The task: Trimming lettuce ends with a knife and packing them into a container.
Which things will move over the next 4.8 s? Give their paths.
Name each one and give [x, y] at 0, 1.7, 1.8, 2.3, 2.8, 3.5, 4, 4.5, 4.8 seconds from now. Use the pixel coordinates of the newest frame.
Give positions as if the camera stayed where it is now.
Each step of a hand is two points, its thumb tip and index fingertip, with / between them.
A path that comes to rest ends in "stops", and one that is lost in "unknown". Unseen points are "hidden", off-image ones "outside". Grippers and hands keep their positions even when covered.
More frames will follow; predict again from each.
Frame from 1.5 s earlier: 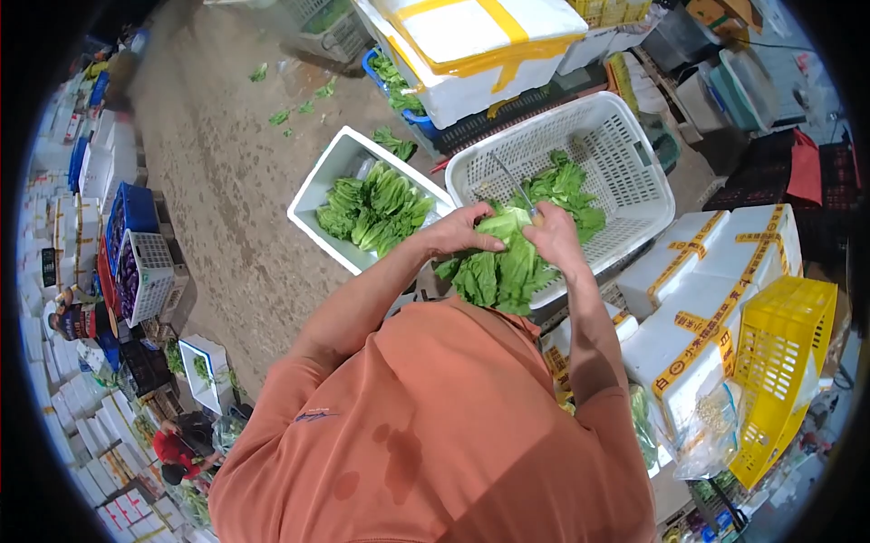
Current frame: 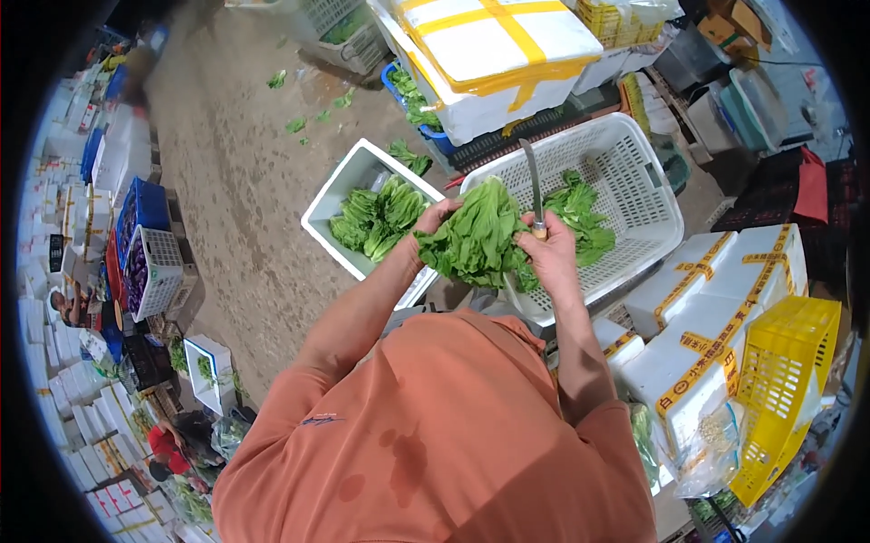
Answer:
curved knife: [534, 190] [538, 183] [537, 190] [512, 178] [501, 198] [521, 219] [460, 250] [421, 270] [431, 274]
green lettuce head: [476, 236] [487, 248] [481, 254] [474, 259] [478, 265] [481, 255] [441, 277] [385, 268] [401, 234]
left hand: [460, 200]/[485, 203] [485, 214]/[508, 216] [475, 216]/[502, 208] [472, 225]/[474, 206] [482, 232]/[485, 218] [482, 215]/[501, 215] [442, 249]/[454, 251] [393, 253]/[389, 251] [407, 228]/[402, 224]
right hand: [516, 235]/[522, 224] [521, 226]/[523, 222] [523, 223]/[526, 218] [502, 224]/[509, 217] [507, 229]/[519, 228] [521, 229]/[524, 223] [634, 232]/[640, 232] [419, 290]/[422, 293] [422, 290]/[425, 292]

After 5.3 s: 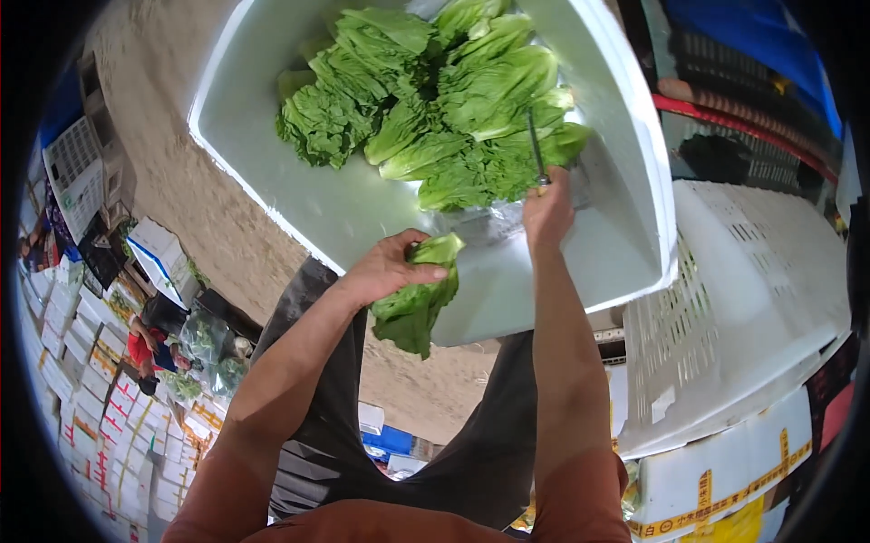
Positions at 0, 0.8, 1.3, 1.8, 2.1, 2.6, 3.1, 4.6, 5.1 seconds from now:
curved knife: [536, 149] [650, 369] [677, 503] [572, 378] [564, 357] [541, 326] [549, 330] [534, 320] [532, 322]
green lettuce head: [415, 292] [426, 265] [580, 217] [576, 202] [579, 218] stops
small lettuce head: [385, 43] [385, 43] [385, 43] [385, 43] [385, 43] [385, 43] [566, 166] [560, 184] [560, 184]
small lettuce head: [349, 81] [349, 81] [349, 81] [349, 81] [349, 81] [349, 81] [349, 81] [522, 135] [526, 150]
lettuce leaf piece: [560, 144] [584, 335] hidden hidden hidden hidden hidden hidden hidden
left hand: [446, 274]/[435, 247] [456, 248]/[450, 216] [601, 207]/[580, 168] [600, 211]/[580, 164] [501, 124]/[480, 123] [389, 30]/[333, 41] [567, 190]/[558, 145] [560, 154]/[558, 113] [570, 146]/[567, 117]
right hand: [535, 189]/[553, 170] [591, 333]/[612, 315] [648, 469]/[657, 460] [531, 385]/[537, 377] [530, 366]/[537, 357] [507, 356]/[513, 346] [510, 361]/[514, 350] [502, 352]/[504, 342] [502, 357]/[501, 345]

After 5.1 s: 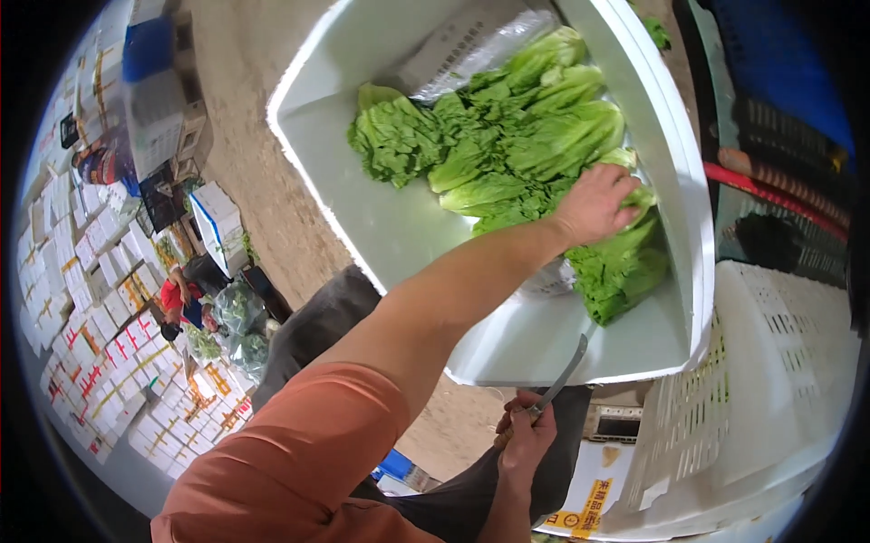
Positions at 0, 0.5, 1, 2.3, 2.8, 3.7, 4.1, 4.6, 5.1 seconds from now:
curved knife: [557, 383] [552, 377] [547, 375] [535, 359] [522, 396] outside outside outside outside
small lettuce head: [394, 136] [416, 145] [416, 141] [416, 77] [411, 93] stops
left hand: [634, 213]/[636, 184] [401, 107]/[375, 100] [408, 100]/[399, 106] [385, 72]/[413, 66] [386, 223]/[393, 223] outside/[549, 535] outside/[557, 534] [550, 541]/[555, 536] outside
right hand: [518, 408]/[520, 396] [512, 395]/[516, 384] [513, 393]/[517, 383] [498, 385]/[501, 372] [501, 403]/[511, 399] outside outside outside outside

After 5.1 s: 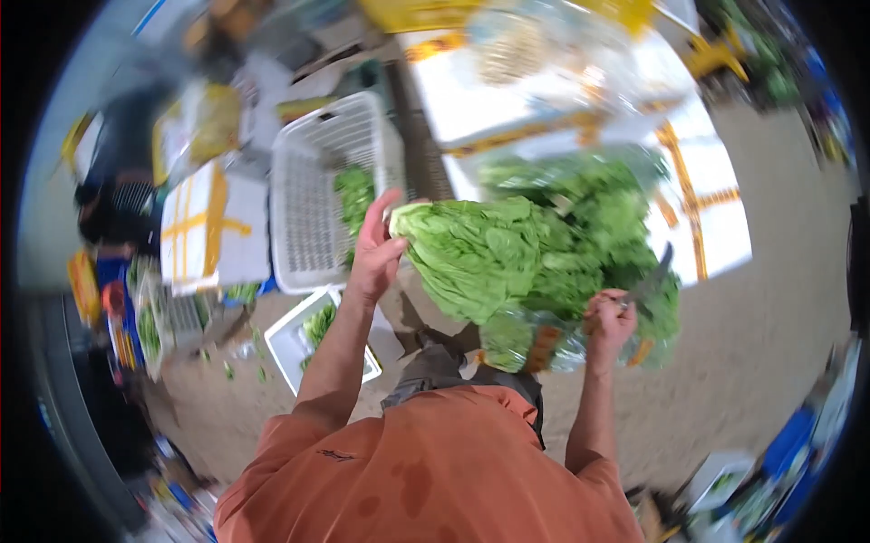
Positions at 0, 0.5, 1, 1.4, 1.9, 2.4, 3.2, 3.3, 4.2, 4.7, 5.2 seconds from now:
curved knife: [647, 281] [344, 271] [275, 309] [309, 204] [266, 245] [276, 204] [293, 181] [286, 188] [266, 250] [257, 266] [261, 244]
large lettuce head: [469, 252] [303, 318] [276, 334] [259, 290] [259, 287] [265, 280] [272, 241] [270, 247] [250, 312] [268, 312] [272, 303]
left hand: [412, 237]/[411, 201] [321, 309]/[311, 280] [293, 320]/[289, 299] [276, 290]/[270, 275] [266, 271]/[273, 258] [260, 262]/[279, 253] [274, 240]/[278, 235] [275, 241]/[279, 237] [261, 316]/[266, 302] [276, 314]/[283, 300] [274, 301]/[283, 278]
right hand: [603, 296]/[604, 294] [343, 278]/[340, 265] [289, 298]/[283, 288] [319, 215]/[329, 209] [266, 255]/[258, 246] [290, 224]/[290, 213] [297, 213]/[300, 206] [290, 219]/[294, 214] [262, 258]/[267, 254] [279, 266]/[280, 268] [276, 249]/[276, 251]

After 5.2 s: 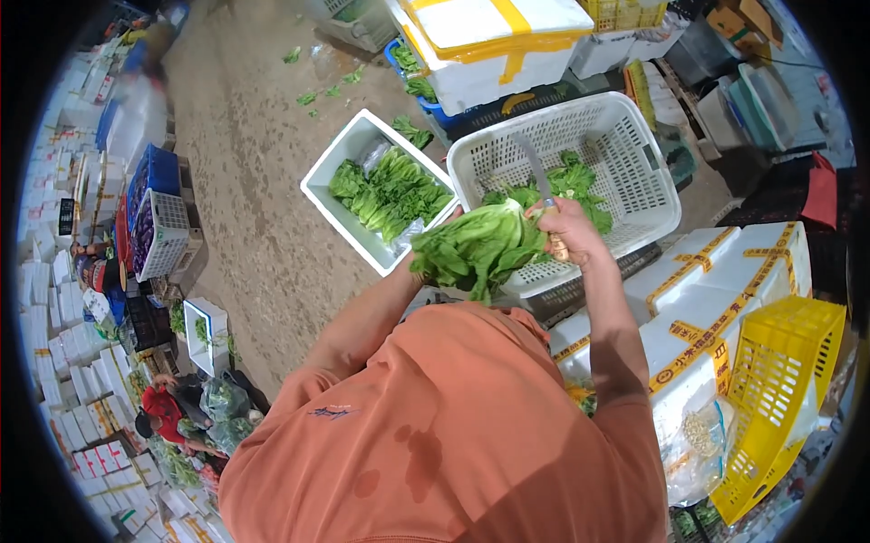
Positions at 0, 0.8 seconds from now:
curved knife: [541, 185] [487, 203]
large lettuce head: [478, 247] [443, 269]
left hand: [459, 201]/[495, 212] [443, 231]/[468, 222]
right hand: [544, 220]/[535, 209] [512, 239]/[508, 234]

